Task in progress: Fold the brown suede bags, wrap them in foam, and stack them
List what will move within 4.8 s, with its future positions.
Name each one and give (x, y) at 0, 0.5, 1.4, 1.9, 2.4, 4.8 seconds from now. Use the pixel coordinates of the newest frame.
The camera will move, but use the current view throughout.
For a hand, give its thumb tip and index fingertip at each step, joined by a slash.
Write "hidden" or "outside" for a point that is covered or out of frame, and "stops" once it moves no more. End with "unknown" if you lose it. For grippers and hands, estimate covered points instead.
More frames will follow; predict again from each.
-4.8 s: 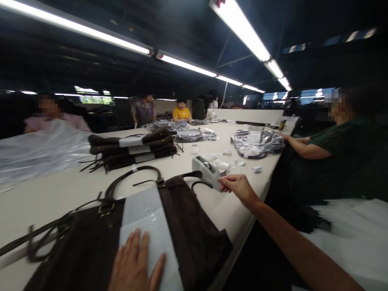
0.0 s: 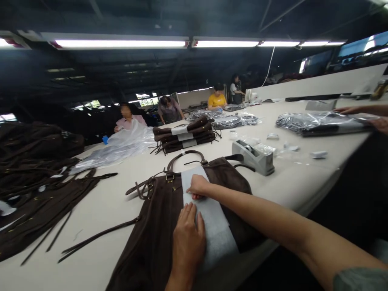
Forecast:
brown suede bag with foam wrap: (191, 214) (192, 215) (202, 214) (201, 213) (199, 223) (177, 100)
left hand: (198, 213)/(196, 203) (198, 215)/(197, 204) (148, 207)/(141, 212) (150, 222)/(143, 224) (122, 239)/(124, 260) unknown
right hand: (187, 194)/(190, 195) (192, 202)/(197, 206) (245, 183)/(246, 181) (241, 186)/(243, 189) (240, 191)/(243, 191) (201, 86)/(199, 87)

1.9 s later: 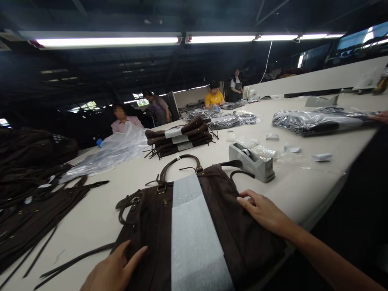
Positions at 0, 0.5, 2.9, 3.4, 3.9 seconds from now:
brown suede bag with foam wrap: (194, 230) (192, 241) (167, 103) (175, 124) (175, 124)
brown suede bag: (35, 222) (35, 222) (35, 222) (35, 222) (16, 230)
left hand: (135, 246)/(129, 245) (104, 266)/outside unknown
right hand: (237, 200)/(240, 201) (236, 203)/(240, 202) (191, 87)/(191, 88) (196, 135)/(197, 129) (189, 173)/(187, 172)

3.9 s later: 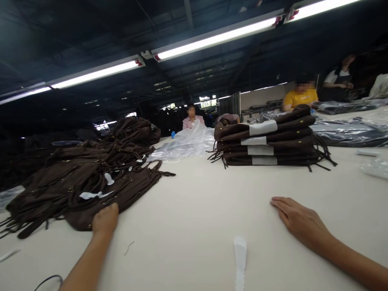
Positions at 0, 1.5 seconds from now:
white plastic strip tool: (240, 260) (330, 270)
left hand: (117, 213)/(113, 211) outside
right hand: (279, 210)/(271, 204) (322, 247)/(316, 244)

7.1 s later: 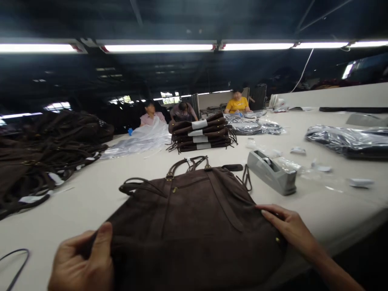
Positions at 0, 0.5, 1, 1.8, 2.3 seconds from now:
brown suede bag: (191, 226) (190, 220) (184, 223) (178, 213) (178, 212)
right hand: (264, 211)/(259, 207) (227, 276)/(222, 231) (221, 286)/(207, 231) (199, 222)/(213, 205) (188, 213)/(204, 207)

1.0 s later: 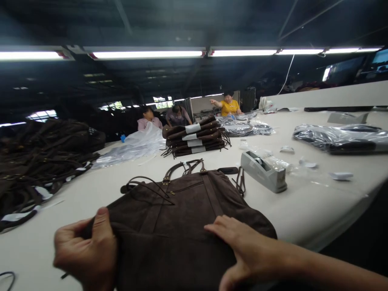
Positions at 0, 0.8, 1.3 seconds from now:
brown suede bag: (182, 226) (175, 216) (175, 216)
right hand: (220, 283)/(205, 231) (196, 223)/(208, 206) (185, 215)/(200, 209)

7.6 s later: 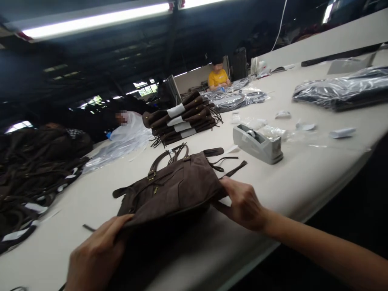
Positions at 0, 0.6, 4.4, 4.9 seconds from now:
brown suede bag: (170, 198) (160, 207) (164, 209) (162, 213)
right hand: (214, 199)/(215, 187) (192, 187)/(185, 185) (228, 188)/(217, 186) (229, 203)/(218, 201)

